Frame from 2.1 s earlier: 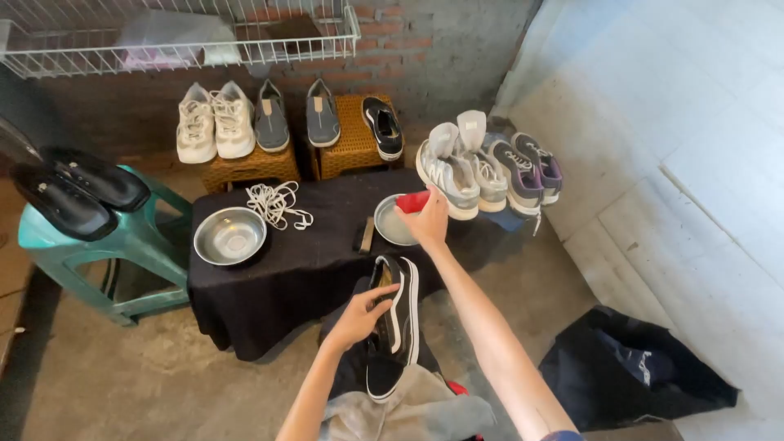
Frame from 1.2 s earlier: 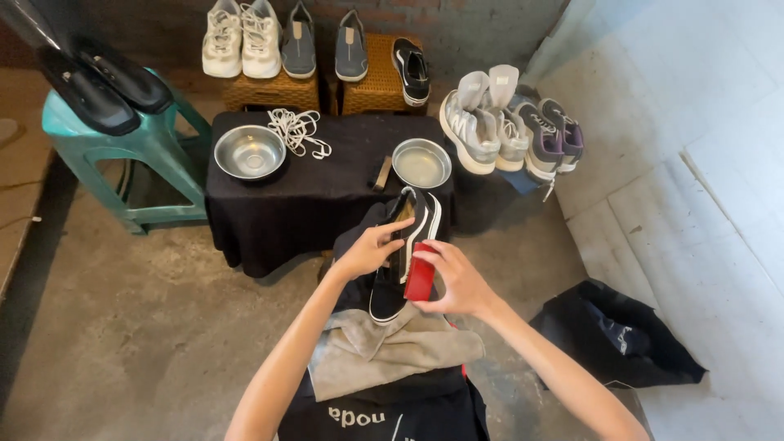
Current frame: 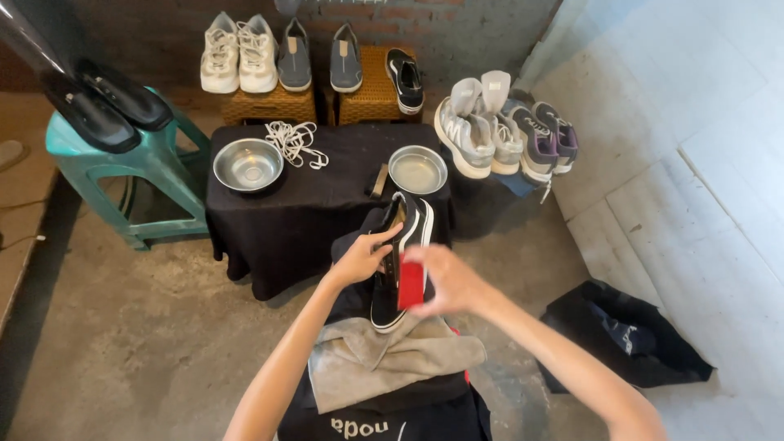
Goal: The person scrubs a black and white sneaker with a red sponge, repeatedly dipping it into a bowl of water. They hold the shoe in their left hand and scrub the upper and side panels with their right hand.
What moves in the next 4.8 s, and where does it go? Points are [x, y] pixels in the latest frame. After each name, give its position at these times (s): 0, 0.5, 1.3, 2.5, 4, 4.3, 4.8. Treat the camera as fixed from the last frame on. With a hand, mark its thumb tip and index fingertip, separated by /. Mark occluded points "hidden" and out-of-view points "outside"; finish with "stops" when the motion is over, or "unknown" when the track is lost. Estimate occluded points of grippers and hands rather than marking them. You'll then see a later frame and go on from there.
red scrubbing sponge: [412, 282] [420, 249] [416, 236] [424, 213] [419, 234] stops
left hand: [390, 245]/[400, 224] [386, 255]/[393, 231] [384, 253]/[388, 231] [394, 246]/[391, 226] [390, 239]/[387, 225] stops
right hand: [411, 316]/[404, 259] [414, 283]/[418, 232] [415, 268]/[415, 224] [409, 242]/[430, 209] [408, 267]/[427, 221] [409, 269]/[421, 223] [407, 267]/[420, 226]

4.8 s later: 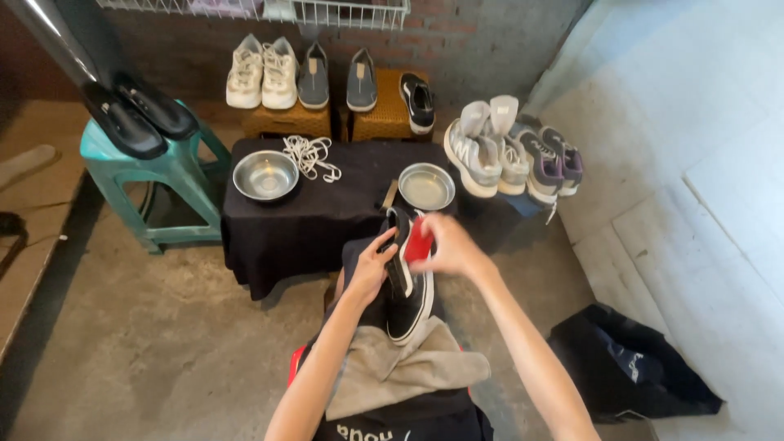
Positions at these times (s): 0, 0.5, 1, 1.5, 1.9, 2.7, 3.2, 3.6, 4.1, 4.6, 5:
black sneaker with white stripe: [408, 276] [404, 275] [405, 269] [402, 253] stops
red scrubbing sponge: [419, 243] [417, 271] [416, 296] [430, 251] [429, 265] [434, 250] [420, 270] [439, 247] [421, 275] stops
left hand: [393, 248]/[391, 233] [396, 249]/[400, 235] [396, 254]/[405, 238] [400, 232]/[413, 219] [404, 243]/[416, 227] [403, 242]/[413, 224] [401, 244]/[410, 227] [410, 257]/[408, 223] stops
right hand: [412, 274]/[426, 235] [418, 304]/[422, 268] [419, 330]/[419, 294] [423, 283]/[439, 248] [425, 297]/[433, 257] [424, 280]/[444, 245] [413, 300]/[429, 260] [426, 274]/[450, 242] [416, 305]/[428, 262] [411, 315]/[416, 271] [416, 312]/[422, 267]

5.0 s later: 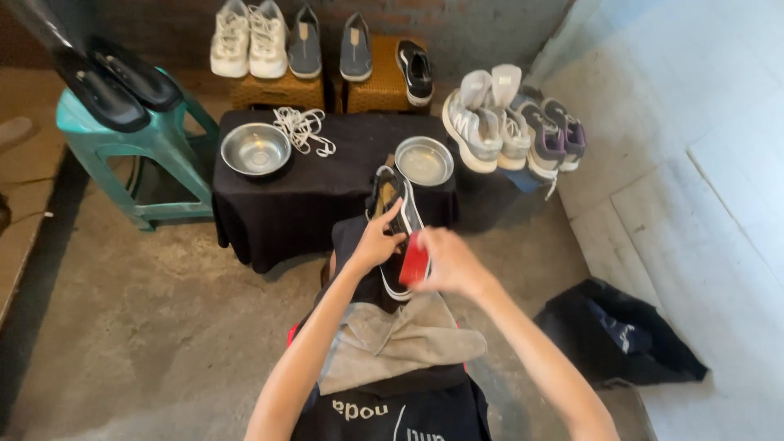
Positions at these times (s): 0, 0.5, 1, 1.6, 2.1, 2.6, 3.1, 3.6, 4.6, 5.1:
red scrubbing sponge: [414, 260] [425, 238] [423, 238] [433, 231] [423, 244] [429, 244] [419, 252] [406, 246] [418, 160] [416, 160]
left hand: [403, 235]/[400, 200] [403, 234]/[399, 199] [401, 233]/[397, 197] [404, 236]/[403, 199] [403, 236]/[401, 200] [402, 235]/[402, 195] [396, 231]/[397, 193] [388, 206]/[393, 194] stops
right hand: [413, 293]/[420, 247] [416, 269]/[435, 232] [420, 270]/[432, 234] [426, 264]/[443, 228] [422, 277]/[431, 236] [422, 281]/[439, 239] [415, 290]/[429, 248] [404, 285]/[415, 240] [404, 172]/[433, 150] [401, 170]/[433, 151]

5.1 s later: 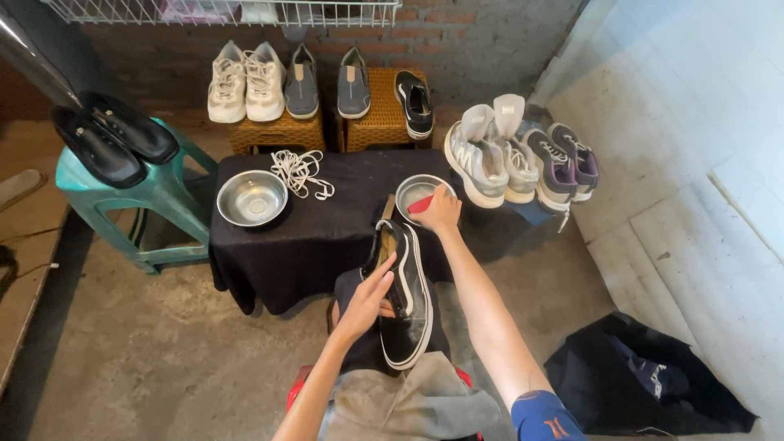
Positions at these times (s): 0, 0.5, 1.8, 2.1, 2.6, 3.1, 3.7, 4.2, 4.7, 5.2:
red scrubbing sponge: [420, 205] [432, 191] [449, 191] [435, 202] [429, 247] [419, 316] [427, 262] [410, 279] [432, 254] [423, 263]
right hand: [405, 216]/[438, 194] [414, 198]/[447, 183] [431, 190]/[467, 181] [418, 206]/[453, 193] [414, 278]/[437, 224] [416, 349]/[416, 298] [414, 295]/[430, 245] [391, 317]/[418, 257] [405, 274]/[446, 236] [398, 287]/[435, 240]

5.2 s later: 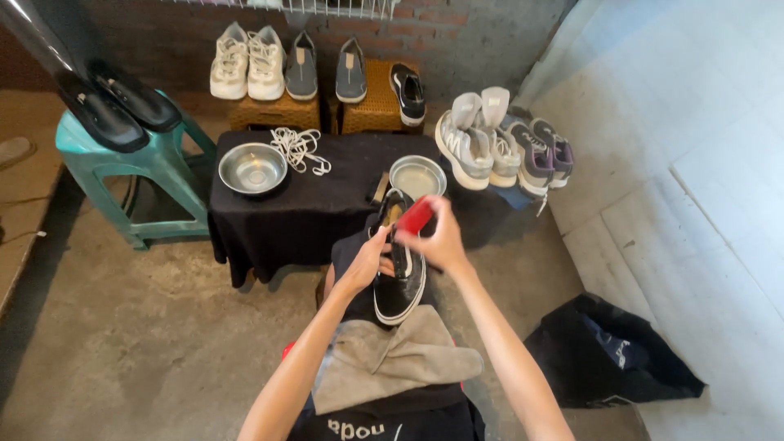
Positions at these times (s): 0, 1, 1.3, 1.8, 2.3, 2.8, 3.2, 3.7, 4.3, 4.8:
red scrubbing sponge: [415, 217] [412, 216] [404, 268] [408, 271] [413, 250] [414, 231] [408, 243] [416, 213] [402, 233] [420, 219]
right hand: [392, 238]/[426, 198] [389, 236]/[423, 199] [391, 299]/[409, 252] [401, 304]/[414, 258] [401, 280]/[419, 239] [399, 258]/[421, 223] [395, 272]/[419, 237] [398, 237]/[429, 210] [388, 264]/[412, 222] [404, 242]/[434, 213]

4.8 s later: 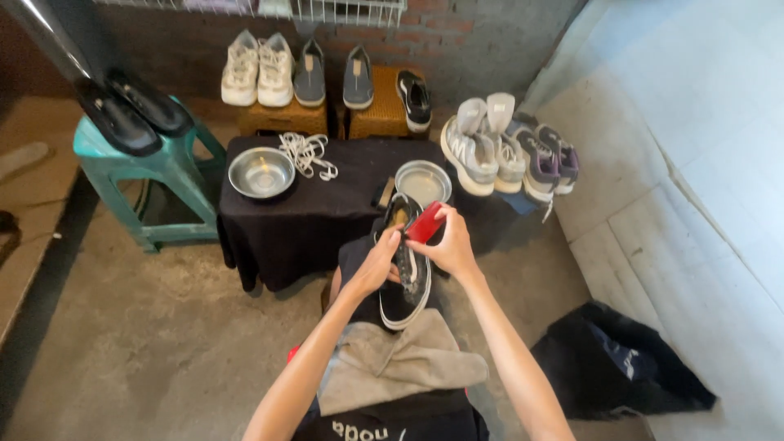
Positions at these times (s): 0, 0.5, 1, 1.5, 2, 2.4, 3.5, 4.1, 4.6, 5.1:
black sneaker with white stripe: [403, 262] [401, 262] [403, 288] stops
red scrubbing sponge: [425, 224] [416, 254] [421, 286] [415, 270] [424, 257] [419, 255] [419, 230] [430, 229] [419, 254] [419, 250]
left hand: [396, 231]/[402, 223] [405, 237]/[415, 230] [383, 255]/[402, 252] [398, 259]/[400, 233] [404, 254]/[411, 231] [400, 255]/[408, 228] [395, 256]/[398, 223] [396, 254]/[394, 228] [391, 252]/[387, 225] [390, 253]/[387, 225]
right hand: [409, 247]/[439, 218] [407, 284]/[425, 251] [411, 321]/[432, 283] [408, 308]/[421, 263] [417, 292]/[428, 249] [417, 288]/[423, 243] [411, 261]/[424, 219] [413, 267]/[436, 228] [412, 290]/[425, 248] [414, 286]/[427, 246]

